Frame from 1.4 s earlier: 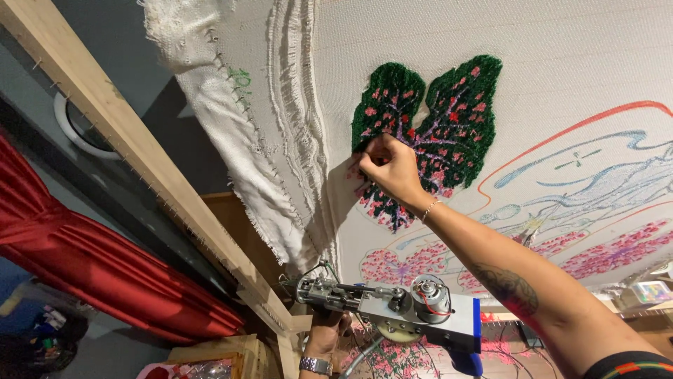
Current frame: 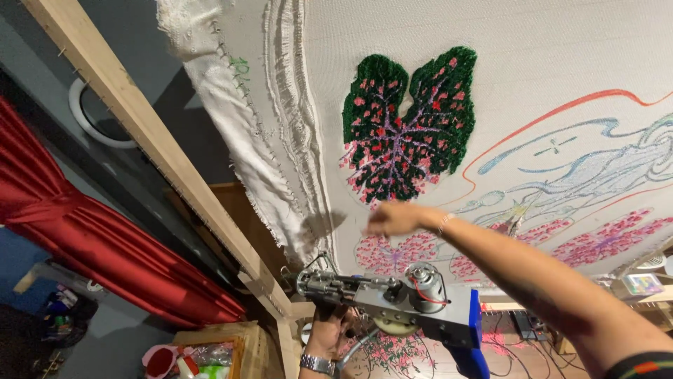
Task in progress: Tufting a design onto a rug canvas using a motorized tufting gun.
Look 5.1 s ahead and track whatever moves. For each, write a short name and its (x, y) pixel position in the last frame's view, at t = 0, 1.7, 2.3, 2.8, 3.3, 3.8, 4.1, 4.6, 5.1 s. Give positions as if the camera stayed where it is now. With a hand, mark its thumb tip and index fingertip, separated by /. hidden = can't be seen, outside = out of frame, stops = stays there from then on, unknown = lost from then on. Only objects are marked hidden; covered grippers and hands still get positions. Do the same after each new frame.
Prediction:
silver and blue tufting gun: (400, 303) (357, 206) (380, 225) (424, 281) (452, 352) (426, 242) (446, 269) (493, 284) (484, 292)
green yarn strand: hidden hidden hidden (511, 284) (504, 313) outside outside outside outside
left hand: (345, 300)/(349, 305) (326, 207)/(334, 211) (351, 230)/(349, 239) (396, 242)/(402, 238) (468, 301)/(468, 308) (460, 255)/(461, 263) (467, 249)/(471, 250) (487, 262)/(488, 261) (471, 259)/(475, 255)
right hand: (365, 233)/(370, 236) outside unknown

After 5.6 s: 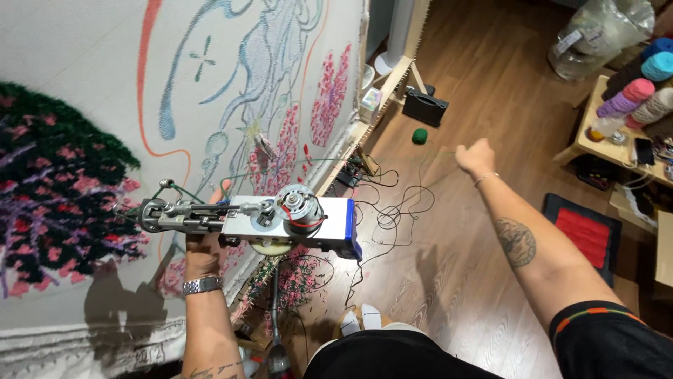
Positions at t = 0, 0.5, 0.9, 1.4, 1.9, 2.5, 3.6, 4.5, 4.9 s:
silver and blue tufting gun: (268, 219) (303, 181) (293, 167) (281, 155) (254, 165) (176, 208) (133, 258) (123, 269) (141, 255)
green yarn strand: (368, 158) (324, 188) (272, 224) (263, 231) (256, 263) (219, 263) (184, 322) (193, 333) (226, 286)
left hand: (225, 216)/(225, 185) (247, 199)/(245, 199) (238, 197)/(239, 199) (230, 207)/(243, 203) (207, 222)/(219, 220) (129, 256)/(128, 243) outside outside (87, 282)/(115, 264)
right hand: (459, 146)/(473, 148) (366, 166)/(357, 159) (358, 172)/(329, 179) (321, 175)/(329, 175) (300, 187)/(293, 184) (239, 248)/(232, 234) (206, 294)/(197, 277) (197, 307)/(194, 290) (189, 312)/(185, 298)

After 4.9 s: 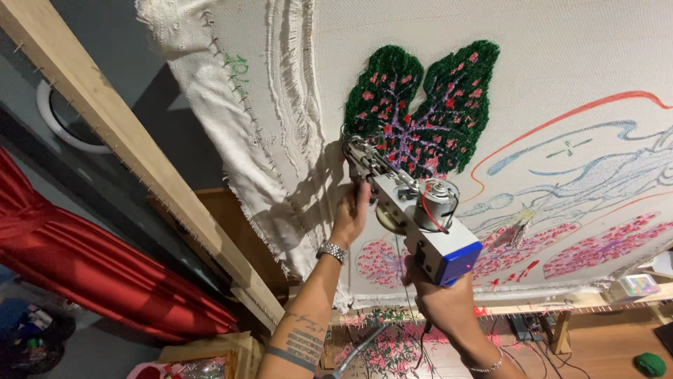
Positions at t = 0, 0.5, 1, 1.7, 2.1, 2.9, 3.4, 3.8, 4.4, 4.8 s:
silver and blue tufting gun: (405, 205) (399, 204) (401, 201) (407, 197) (410, 193) (425, 186) (478, 194) (488, 206) (466, 217) (448, 212)
green yarn strand: (401, 268) hidden hidden hidden hidden hidden (410, 245) (402, 255) (397, 263) (392, 267)
left hand: (358, 185)/(367, 189) (346, 184)/(345, 188) (347, 178)/(345, 185) (348, 167)/(345, 176) (346, 164)/(343, 172) (358, 160)/(356, 170) (416, 184)/(420, 180) (418, 201)/(414, 204) (408, 216)/(402, 222) (406, 214)/(401, 219)
right hand: (410, 263)/(411, 254) (402, 266)/(404, 257) (404, 266)/(408, 257) (412, 263)/(416, 250) (412, 261)/(418, 249) (432, 253)/(432, 236) (489, 261)/(487, 241) (502, 275)/(505, 261) (488, 285)/(490, 270) (465, 277)/(462, 258)

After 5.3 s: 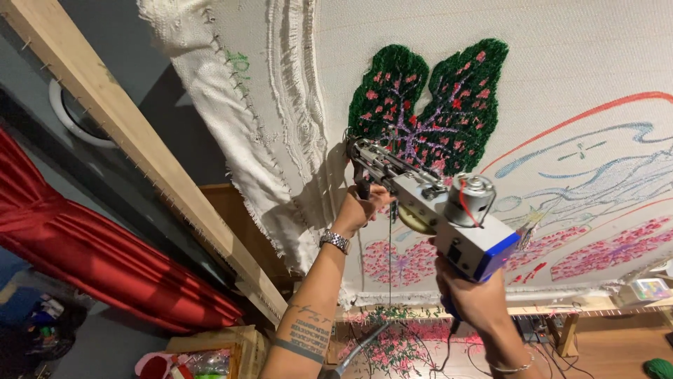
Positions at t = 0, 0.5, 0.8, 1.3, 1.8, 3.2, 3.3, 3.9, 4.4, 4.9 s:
silver and blue tufting gun: (426, 203) (412, 207) (410, 204) (416, 205) (424, 194) (447, 177) (458, 180) (465, 214) (485, 217) (476, 222)
green yarn strand: (390, 263) (381, 260) (389, 273) hidden hidden (408, 244) (419, 248) (417, 264) (416, 268) (430, 276)
left hand: (384, 199)/(387, 194) (372, 190)/(366, 183) (373, 189)/(369, 184) (376, 186)/(371, 182) (377, 174)/(373, 171) (388, 160)/(388, 158) (401, 168)/(401, 168) (416, 205)/(413, 207) (359, 159)/(346, 152) (345, 155)/(342, 151)
right hand: (437, 263)/(438, 249) (414, 274)/(414, 260) (414, 273)/(416, 259) (419, 272)/(421, 258) (424, 261)/(424, 249) (454, 250)/(452, 234) (471, 254)/(466, 233) (485, 285)/(480, 262) (496, 291)/(493, 269) (490, 297)/(487, 273)

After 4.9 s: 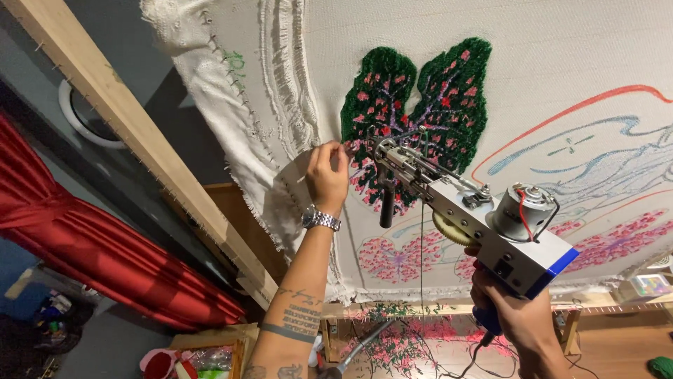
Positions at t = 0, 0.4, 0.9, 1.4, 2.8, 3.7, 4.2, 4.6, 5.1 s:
silver and blue tufting gun: (466, 211) (459, 210) (458, 211) (445, 213) (419, 211) (399, 201) (400, 200) (401, 199) (405, 196)
green yarn strand: (422, 263) (405, 262) (408, 258) (406, 260) (393, 266) (387, 265) (392, 264) hidden hidden
left hand: (341, 148)/(338, 145) (352, 155)/(344, 152) (349, 154)/(343, 144) (342, 143)/(332, 110) (340, 162)/(332, 112) (356, 185)/(349, 198) (353, 178)/(349, 186) (352, 175)/(350, 183) (351, 171)/(347, 177)
right hand: (479, 282)/(477, 260) (478, 285)/(483, 264) (475, 284)/(477, 260) (459, 282)/(458, 265) (430, 274)/(436, 267) (405, 265)/(410, 252) stops

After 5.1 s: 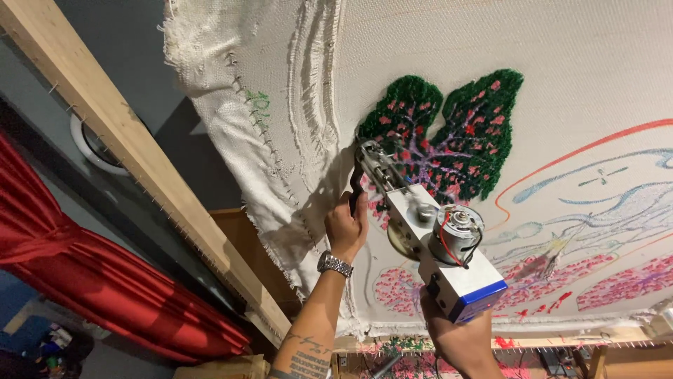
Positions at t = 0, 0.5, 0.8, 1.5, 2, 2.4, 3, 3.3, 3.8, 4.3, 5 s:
silver and blue tufting gun: (421, 221) (420, 217) (429, 213) (496, 243) (460, 250) (453, 242) (418, 230) (418, 234) (423, 233) (426, 227) (433, 220)
green yarn strand: hidden hidden hidden (434, 294) (427, 303) (422, 296) (412, 294) (410, 298) hidden hidden hidden
left hand: (365, 194)/(360, 199) (362, 188)/(358, 192) (367, 189)/(363, 196) (431, 230)/(432, 219) (422, 249)/(421, 248) (418, 240)/(415, 238) (386, 214)/(384, 212) (382, 217)/(379, 218) (381, 215)/(377, 210) (377, 207)/(372, 193) (388, 200)/(382, 194)
right hand: (424, 296)/(430, 283) (422, 291)/(428, 277) (436, 290)/(438, 280) (514, 317)/(517, 305) (491, 325)/(489, 310) (478, 315)/(480, 304) (434, 300)/(440, 283) (426, 305)/(424, 291) (432, 307)/(436, 297) (434, 305)/(433, 294) (442, 295)/(444, 284)

